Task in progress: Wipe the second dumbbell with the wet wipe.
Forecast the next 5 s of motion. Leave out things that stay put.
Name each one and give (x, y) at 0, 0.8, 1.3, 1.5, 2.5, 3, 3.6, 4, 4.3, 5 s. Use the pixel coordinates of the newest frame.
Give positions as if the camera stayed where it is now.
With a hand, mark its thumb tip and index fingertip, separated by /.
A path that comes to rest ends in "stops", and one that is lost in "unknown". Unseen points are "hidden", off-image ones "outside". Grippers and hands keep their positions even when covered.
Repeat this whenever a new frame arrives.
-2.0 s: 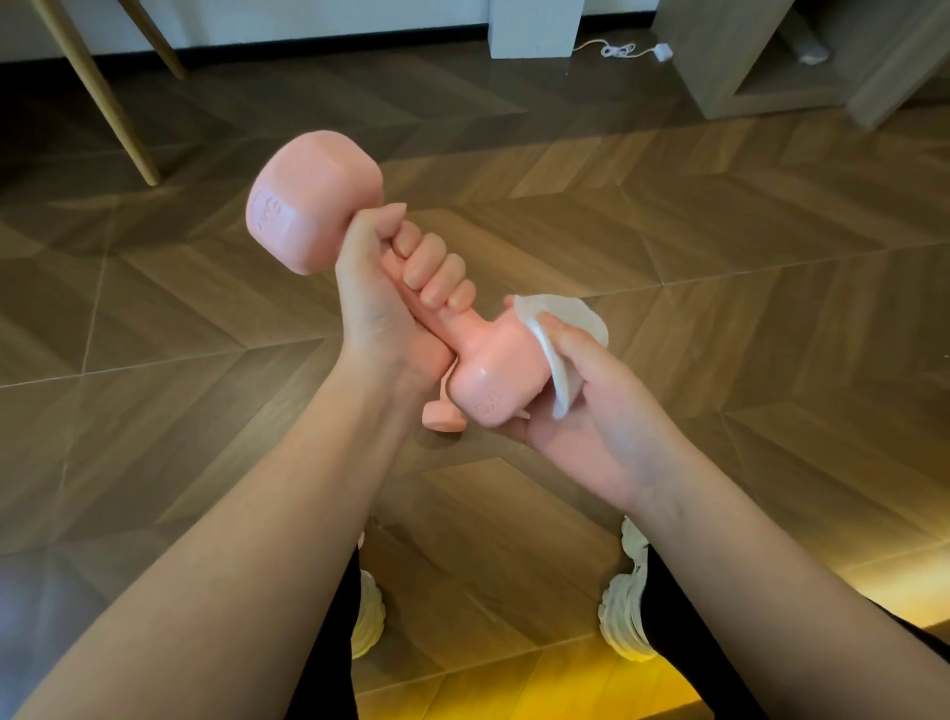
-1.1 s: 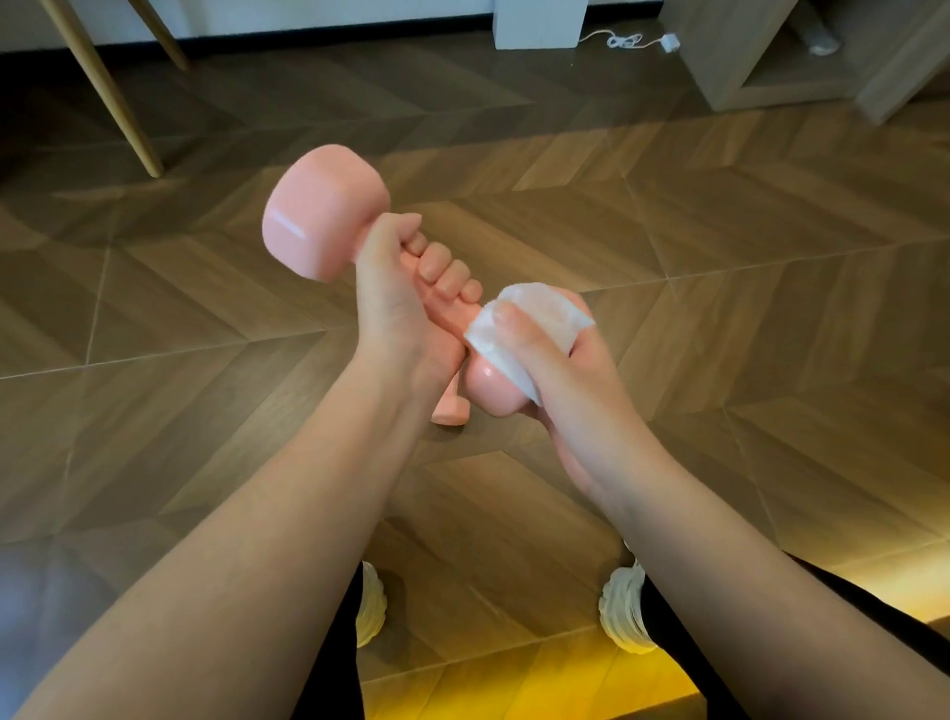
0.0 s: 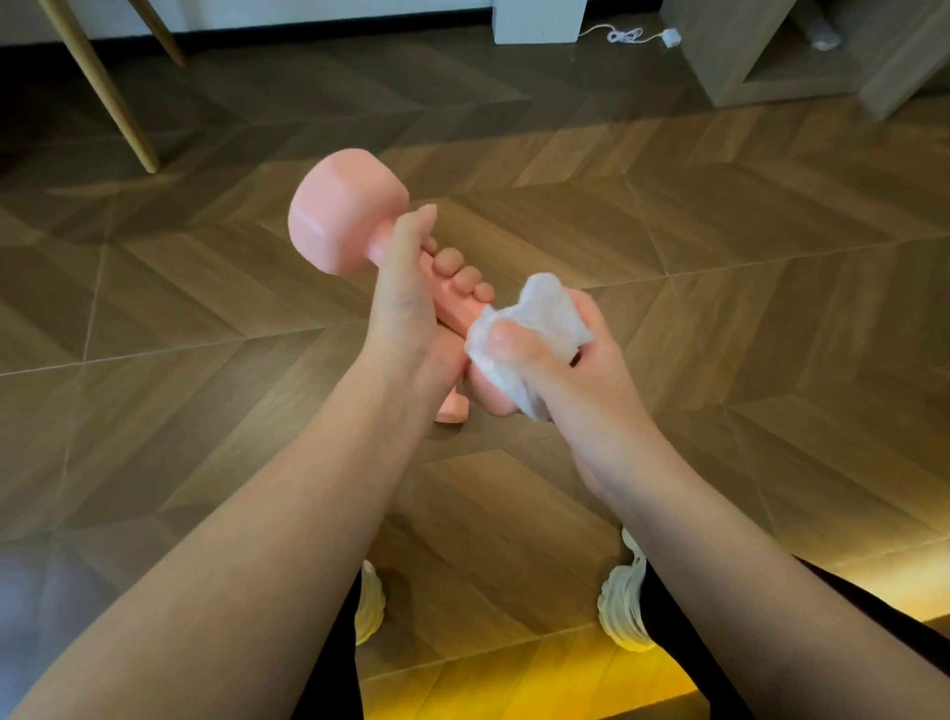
pink dumbbell: (430, 290) (414, 283) (422, 277) (410, 284) (437, 286) (427, 291) (411, 287) (439, 291) (434, 285) (432, 304)
white wet wipe: (528, 338) (553, 330) (576, 329) (559, 323) (573, 328) (532, 340) (560, 339) (574, 331) (577, 338) (551, 338)
left hand: (439, 207)/(429, 250) (417, 208)/(409, 250) (431, 212)/(416, 248) (418, 212)/(402, 251) (444, 217)/(431, 256) (431, 216)/(420, 251) (414, 224)/(395, 260) (448, 227)/(431, 257) (435, 215)/(429, 249) (433, 228)/(420, 269)
right hand: (495, 331)/(510, 300) (516, 325)/(491, 299) (545, 293)/(504, 295) (517, 326)/(483, 312) (539, 298)/(516, 315) (492, 351)/(492, 313) (516, 335)/(500, 300) (543, 280)/(514, 309) (553, 297)/(486, 333) (511, 324)/(492, 323)

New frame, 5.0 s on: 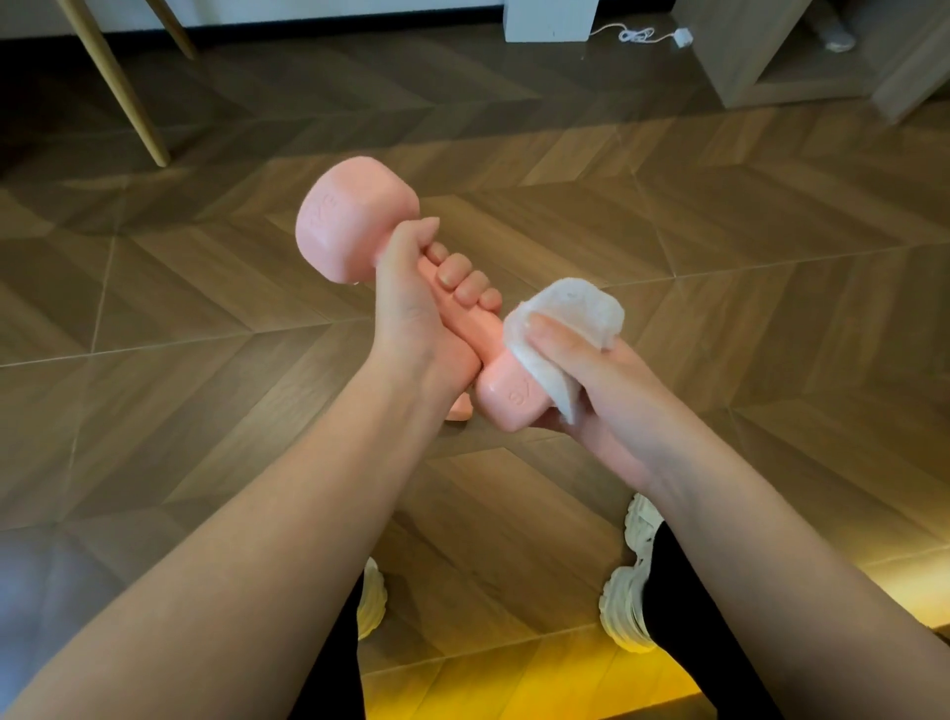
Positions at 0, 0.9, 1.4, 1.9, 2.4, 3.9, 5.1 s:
pink dumbbell: (442, 300) (434, 285) (438, 279) (453, 277) (442, 279) (444, 330) (461, 334)
white wet wipe: (561, 336) (574, 324) (589, 329) (571, 325) (547, 325) (524, 396) (530, 407)
left hand: (444, 223)/(431, 264) (434, 212)/(429, 251) (443, 209)/(431, 246) (465, 204)/(453, 240) (445, 197)/(439, 238) (473, 251)/(450, 288) (504, 274)/(481, 298)
right hand: (521, 321)/(502, 320) (554, 305)/(524, 304) (555, 312)/(526, 295) (563, 298)/(519, 304) (530, 313)/(497, 306) (475, 487)/(484, 390) (489, 469)/(510, 395)

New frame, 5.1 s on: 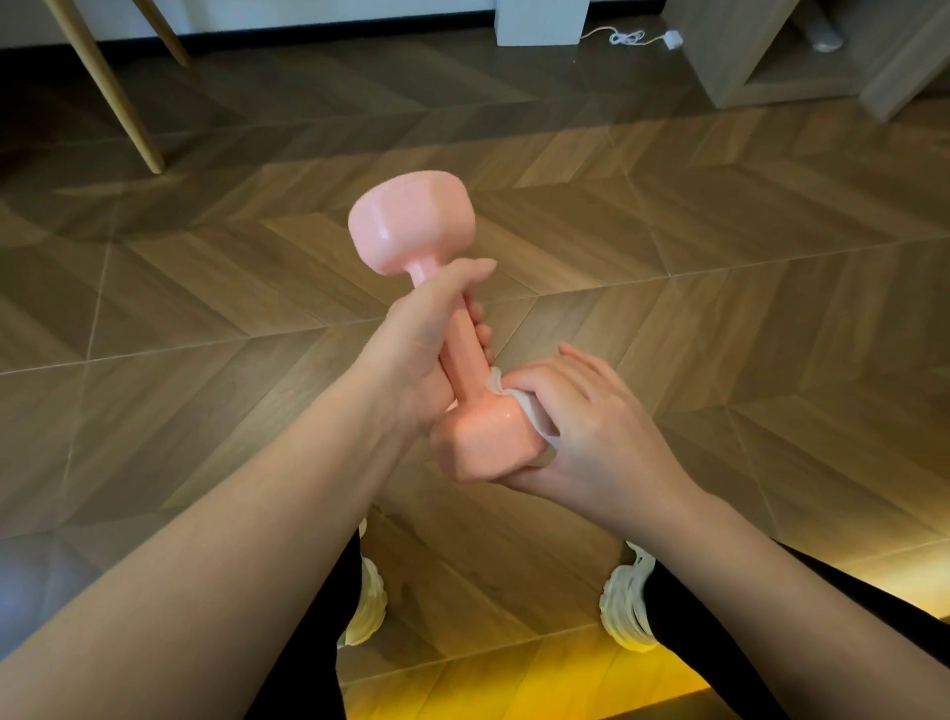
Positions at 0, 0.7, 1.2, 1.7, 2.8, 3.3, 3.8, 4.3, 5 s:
pink dumbbell: (454, 333) (455, 330) (455, 327) (464, 316) (460, 330) (461, 341) (451, 378) (469, 354) (487, 395)
white wet wipe: (524, 404) (529, 409) (534, 415) (536, 394) (527, 404) (532, 418) (610, 306) (576, 280) (558, 295)
left hand: (496, 272)/(473, 296) (493, 280)/(472, 296) (497, 273)/(479, 293) (493, 263)/(480, 280) (499, 273)/(481, 282) (489, 268)/(474, 293) (516, 297)/(489, 352) (566, 346)/(519, 326) (564, 335)/(529, 370)
right hand: (484, 466)/(504, 392) (489, 458)/(502, 390) (492, 469)/(495, 394) (489, 451)/(506, 375) (503, 467)/(497, 395) (485, 475)/(498, 397) (626, 301)/(600, 276) (602, 306)/(566, 269) (599, 315)/(550, 299)

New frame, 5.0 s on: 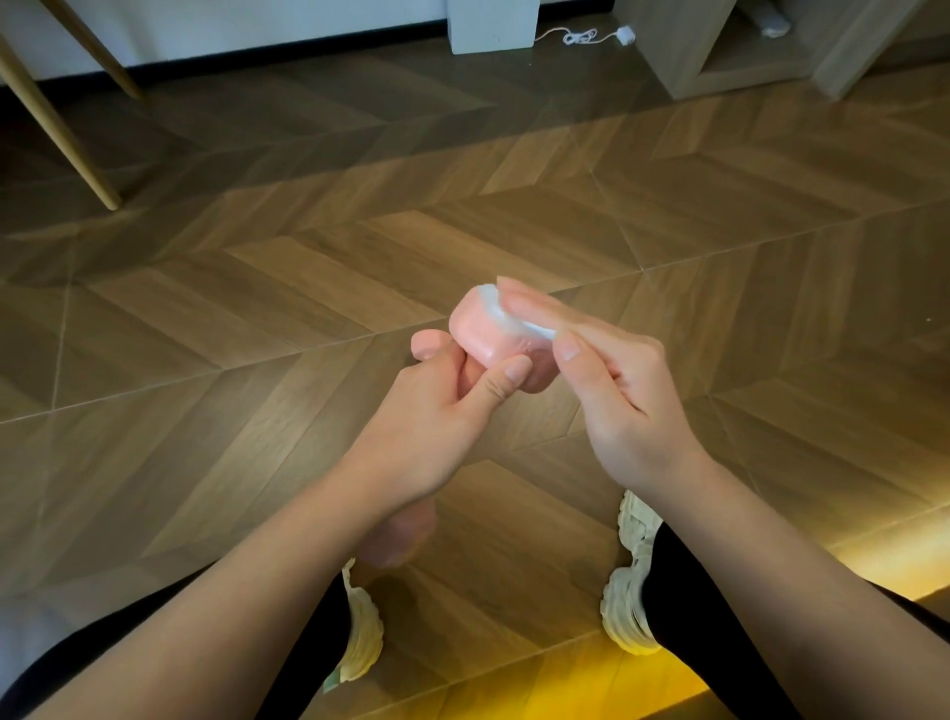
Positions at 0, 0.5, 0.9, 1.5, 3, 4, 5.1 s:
pink dumbbell: (448, 423) (425, 382) (436, 408) (418, 392) (336, 324) (358, 322) (363, 318)
white wet wipe: (512, 313) (540, 284) (515, 325) (540, 348) (470, 352) (487, 362) (480, 398)
left hand: (519, 355)/(493, 391) (512, 363)/(484, 360) (515, 355)/(482, 373) (516, 448)/(480, 382) (329, 250)/(315, 294) (350, 246)/(334, 293) (360, 243)/(340, 292)
right hand: (555, 331)/(505, 317) (574, 314)/(528, 291) (560, 345)/(516, 314) (499, 410)/(495, 352) (483, 310)/(506, 255) (462, 372)/(438, 344) (453, 388)/(438, 354)

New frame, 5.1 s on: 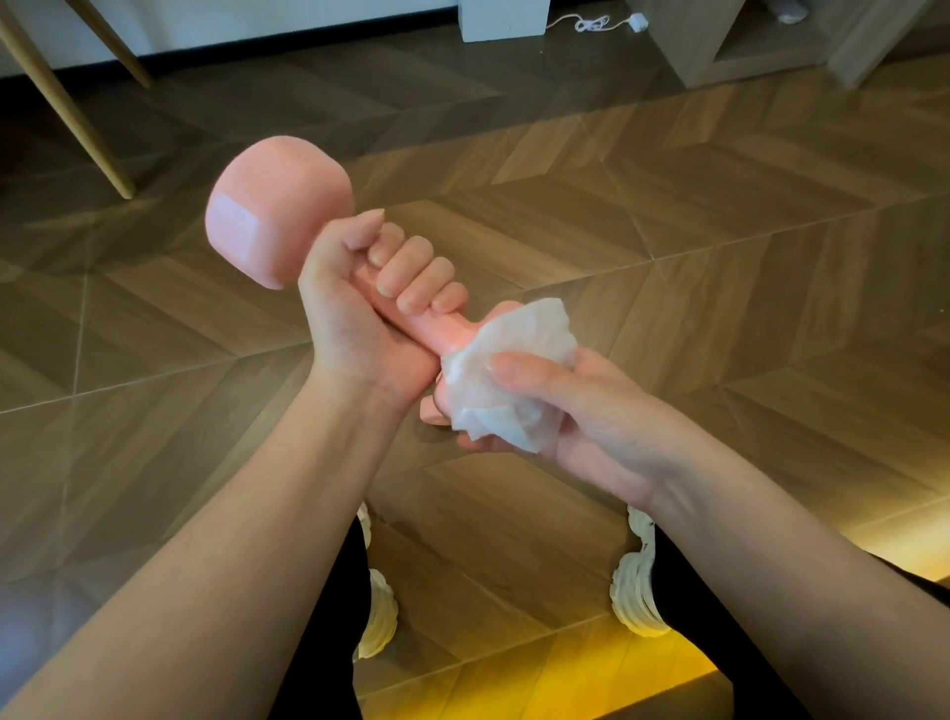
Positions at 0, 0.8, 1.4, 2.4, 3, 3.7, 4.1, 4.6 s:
pink dumbbell: (395, 297) (387, 307) (401, 294) (409, 299) (408, 303) (423, 309) (404, 303) (406, 298)
white wet wipe: (509, 374) (512, 362) (506, 369) (518, 359) (516, 361) (520, 381) (549, 342) (496, 382)
left hand: (392, 224)/(374, 271) (364, 229)/(366, 273) (376, 211)/(377, 260) (397, 218)/(388, 261) (395, 223)/(386, 267) (408, 227)/(399, 267) (396, 229)/(383, 270) (392, 218)/(379, 261)
right hand: (485, 364)/(467, 333) (468, 351)/(462, 340) (477, 376)/(481, 338) (480, 330)/(483, 327) (489, 337)/(502, 295) (485, 375)/(519, 296) (530, 302)/(487, 317) (473, 410)/(502, 289)

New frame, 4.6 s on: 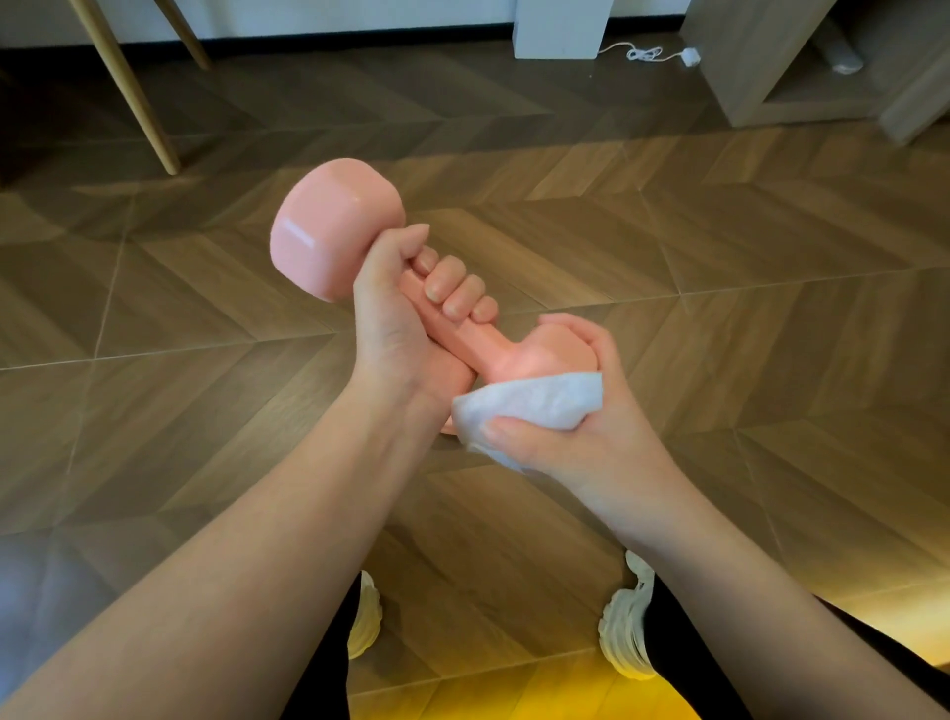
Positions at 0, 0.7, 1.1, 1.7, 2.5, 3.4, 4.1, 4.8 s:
pink dumbbell: (439, 312) (444, 318) (440, 328) (444, 329) (445, 327) (450, 329) (484, 353) (498, 354)
white wet wipe: (522, 410) (555, 399) (545, 401) (531, 404) (530, 400) (539, 408) (543, 431) (536, 440)
left hand: (436, 231)/(418, 273) (447, 236)/(430, 277) (441, 259)/(421, 292) (432, 256)/(421, 290) (436, 246)/(426, 284) (451, 249)/(431, 285) (529, 285)/(504, 320) (491, 241)/(532, 320)
right hand: (497, 437)/(538, 316) (513, 384)/(499, 359) (522, 371)/(528, 331) (491, 427)/(527, 330) (491, 408)/(526, 324) (507, 384)/(499, 369) (511, 404)/(484, 409) (505, 404)/(488, 409)

